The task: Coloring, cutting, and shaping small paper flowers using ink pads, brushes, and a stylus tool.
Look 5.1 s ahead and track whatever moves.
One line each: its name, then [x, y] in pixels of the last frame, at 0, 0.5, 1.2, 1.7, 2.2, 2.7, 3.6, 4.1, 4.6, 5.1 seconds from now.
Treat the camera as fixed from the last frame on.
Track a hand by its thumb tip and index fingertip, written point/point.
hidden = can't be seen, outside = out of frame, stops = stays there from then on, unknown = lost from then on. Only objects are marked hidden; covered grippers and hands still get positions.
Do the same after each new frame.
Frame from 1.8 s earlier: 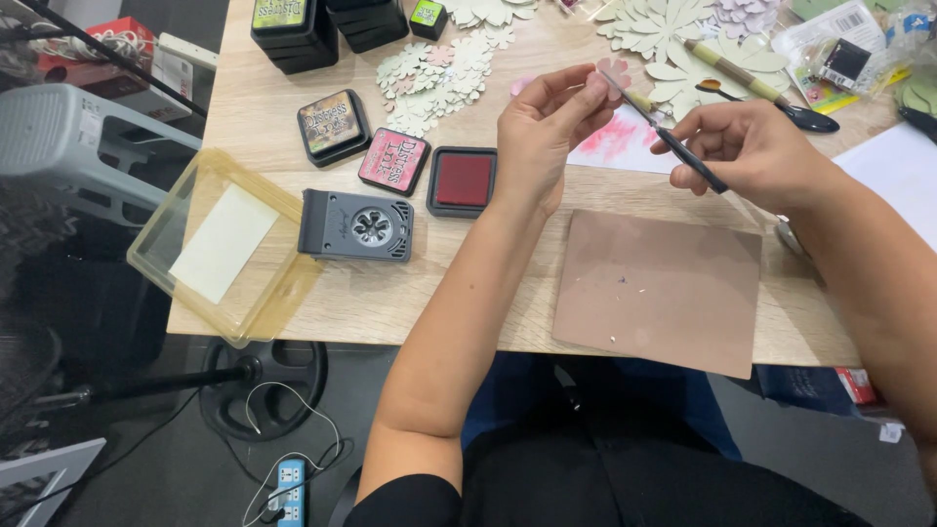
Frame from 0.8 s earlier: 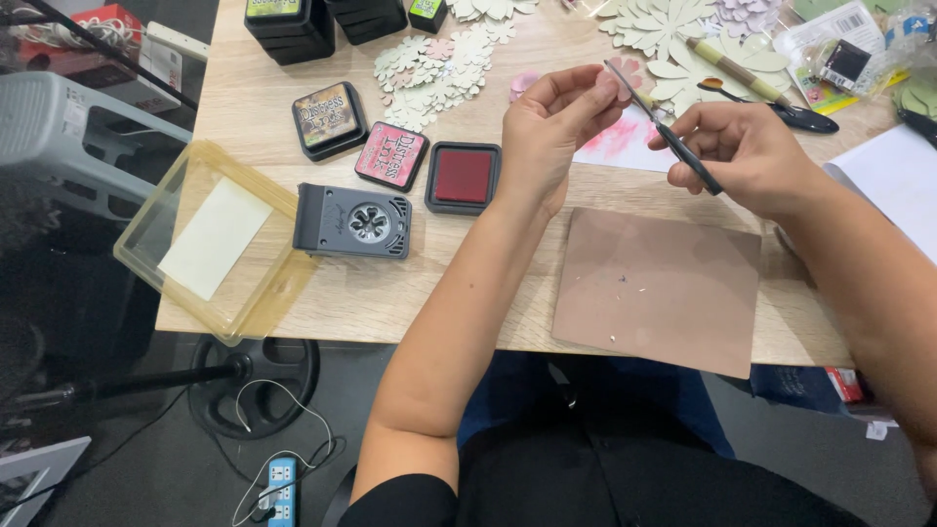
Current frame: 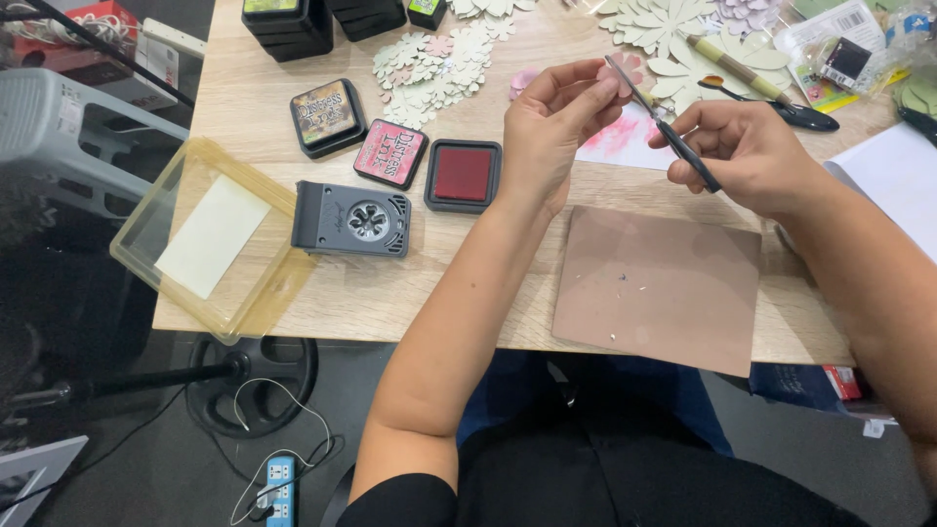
black-handled scissors: [669, 133] [673, 133] [669, 134] [670, 132] [693, 133] [673, 132] stops
left hand: [612, 82]/[605, 67] [608, 80]/[601, 71] [613, 85]/[606, 74] [616, 89]/[607, 67] [603, 76]/[602, 60] [624, 88]/[616, 79] [620, 86]/[612, 75] [623, 88]/[619, 78] [622, 90]/[607, 92] [626, 94]/[610, 84]
right hand: [666, 169]/[658, 147] [682, 164]/[664, 155] [674, 167]/[655, 154] [674, 163]/[657, 153] [708, 160]/[675, 155] [676, 167]/[660, 154] [688, 165]/[659, 156] [681, 165]/[660, 156] [684, 168]/[661, 157] [673, 165]/[660, 155]

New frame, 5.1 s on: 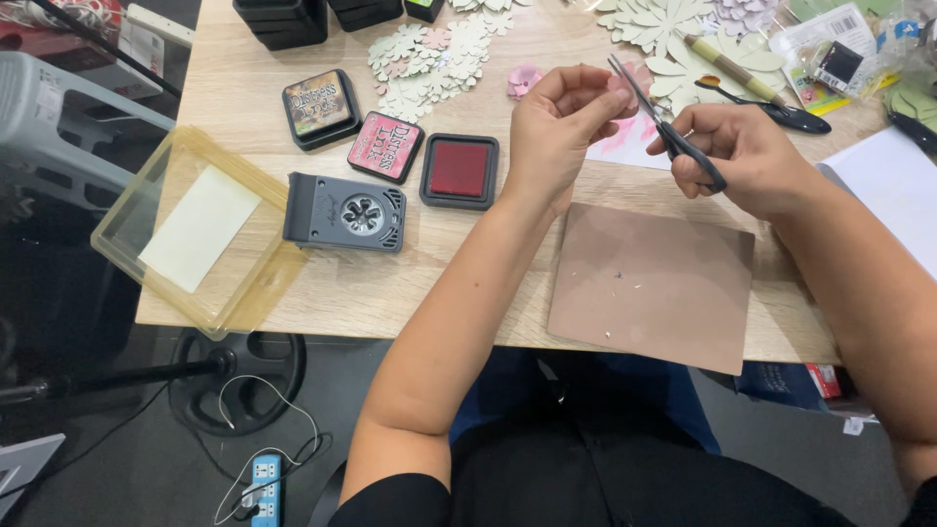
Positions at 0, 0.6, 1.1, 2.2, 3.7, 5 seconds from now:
black-handled scissors: [669, 135] [721, 137] [682, 136] stops
left hand: [625, 92]/[610, 82] [611, 78]/[605, 63] [630, 91]/[612, 84] [632, 96]/[614, 86] [632, 95]/[621, 93] [637, 97]/[625, 93]
right hand: [670, 165]/[656, 155] [742, 170]/[710, 159] [693, 170]/[669, 159] [685, 165]/[663, 154] [676, 175]/[659, 160] [685, 173]/[661, 154]

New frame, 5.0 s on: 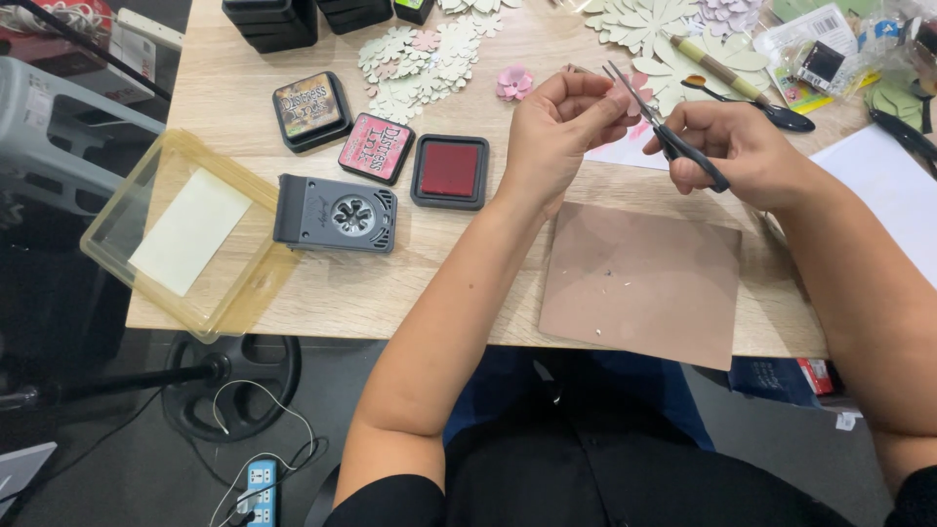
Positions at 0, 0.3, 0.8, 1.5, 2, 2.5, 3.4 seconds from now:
black-handled scissors: [665, 133] [663, 133] [666, 139] [665, 134] [660, 132] [702, 132] [675, 139]
left hand: [624, 96]/[612, 92] [622, 95]/[609, 92] [617, 92]/[607, 81] [620, 94]/[604, 82] [620, 92]/[601, 80] [613, 92]/[610, 71] [626, 105]/[609, 78]
right hand: [672, 171]/[650, 153] [669, 168]/[649, 151] [682, 169]/[649, 162] [670, 170]/[649, 156] [664, 165]/[648, 151] [726, 161]/[688, 157] [685, 173]/[660, 164]

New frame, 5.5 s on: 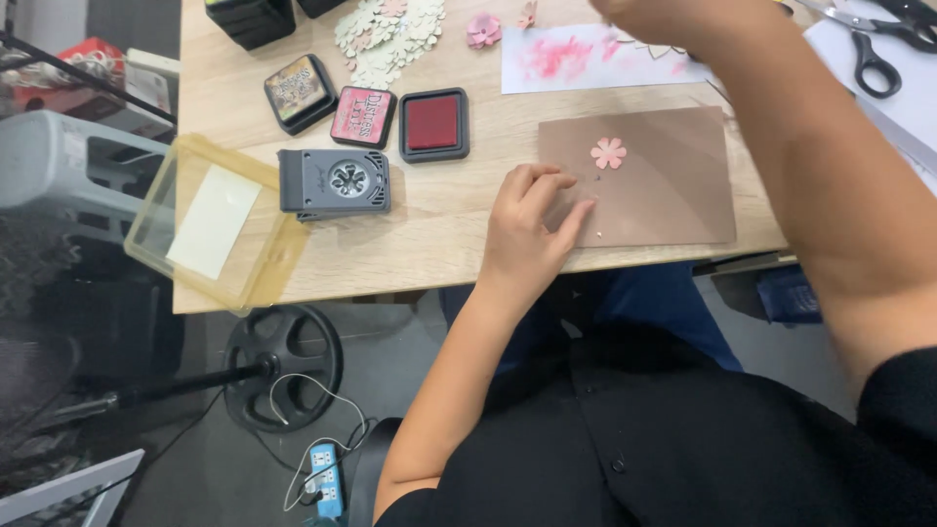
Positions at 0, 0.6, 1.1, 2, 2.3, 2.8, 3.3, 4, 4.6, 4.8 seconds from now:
green and brown ball stylus: hidden [633, 122] [648, 83] [607, 54] stops
green and brown loop-tipped stylus: outside outside outside outside outside [734, 10] [709, 128] [724, 149] [733, 128] [727, 148]
left hand: [589, 204]/[572, 187] [591, 206]/[599, 156] [590, 204]/[583, 191] [593, 207]/[579, 202] [597, 208]/[584, 203] [591, 205]/[579, 190] [599, 210]/[603, 157] stops
right hand: [618, 27]/[612, 17] [614, 136]/[629, 123] [643, 69]/[645, 85] [827, 26]/[800, 33] outside [709, 29]/[718, 37] [635, 154]/[640, 152] [644, 162]/[645, 166] [646, 147]/[653, 151] [649, 158]/[650, 162]

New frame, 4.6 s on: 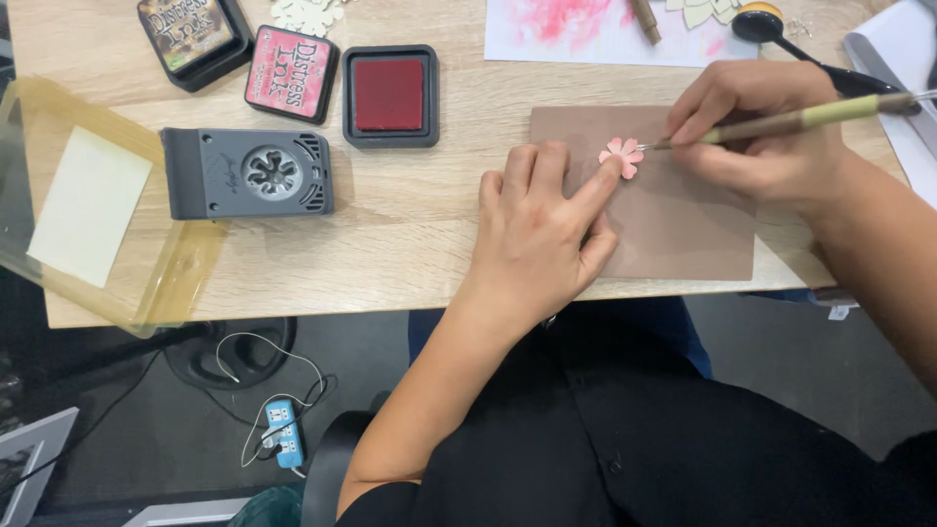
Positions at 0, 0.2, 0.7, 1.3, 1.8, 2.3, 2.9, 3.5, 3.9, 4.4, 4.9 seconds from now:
small pink paper flower: [621, 157] [621, 156] [622, 158] [625, 156] [628, 155] [628, 153] [628, 155] [628, 151] [628, 153] [625, 143] [639, 131]
green and brown loop-tipped stylus: [776, 123] [762, 146] [801, 107] [816, 60] [751, 96] [757, 101] [776, 74] [771, 90] [773, 92] [792, 31] [819, 14]
left hand: [599, 218]/[615, 162] [602, 217]/[616, 160] [599, 220]/[614, 161] [598, 218]/[612, 161] [598, 217]/[617, 159] [599, 217]/[616, 160] [599, 218]/[617, 161] [597, 217]/[616, 162] [597, 217]/[617, 156] [634, 185]/[627, 138] [645, 154]/[647, 91]
right hand: [671, 144]/[680, 151] [671, 158]/[674, 166] [685, 142]/[694, 150] [717, 103]/[719, 93] [631, 146]/[658, 149] [650, 137]/[666, 146] [671, 115]/[686, 120] [660, 132]/[675, 140] [662, 131]/[668, 143] [681, 65]/[688, 40] [700, 41]/[712, 21]

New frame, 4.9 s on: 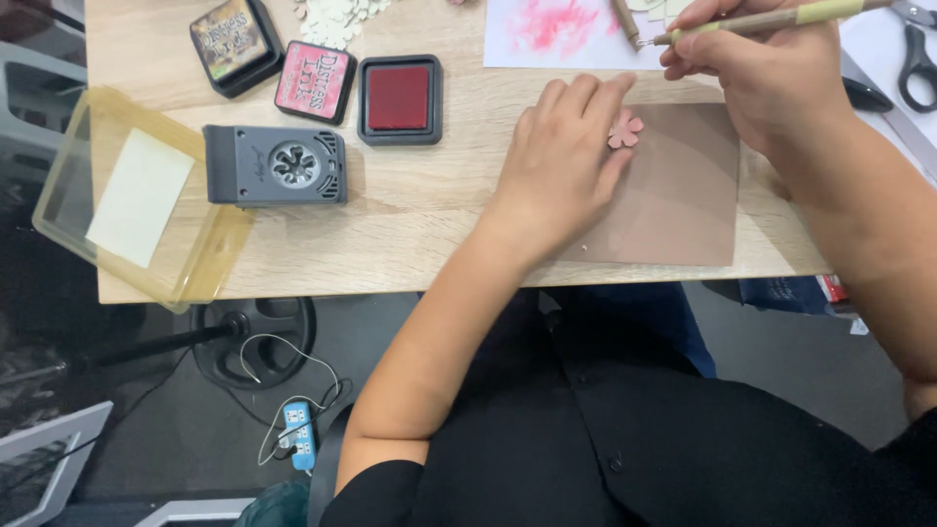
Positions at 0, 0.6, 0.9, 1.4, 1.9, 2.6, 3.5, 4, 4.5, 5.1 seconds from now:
green and brown loop-tipped stylus: [776, 19] [729, 75] [741, 66] [730, 82] [732, 82] [732, 83] [749, 79] [756, 75] [745, 82] [737, 91]
left hand: [628, 150]/[627, 92] [625, 174]/[624, 132] [622, 180]/[622, 133] [622, 180]/[620, 127] [624, 178]/[623, 131] [623, 180]/[620, 129] [623, 186]/[624, 126] [624, 186]/[622, 131] stops
right hand: [677, 47]/[686, 29] [638, 114]/[651, 118] [653, 104]/[659, 109] [639, 113]/[654, 118] [641, 113]/[661, 121] [635, 111]/[654, 115] [662, 108]/[674, 116] [662, 112]/[672, 119] [663, 120]/[670, 128] [646, 116]/[659, 130]

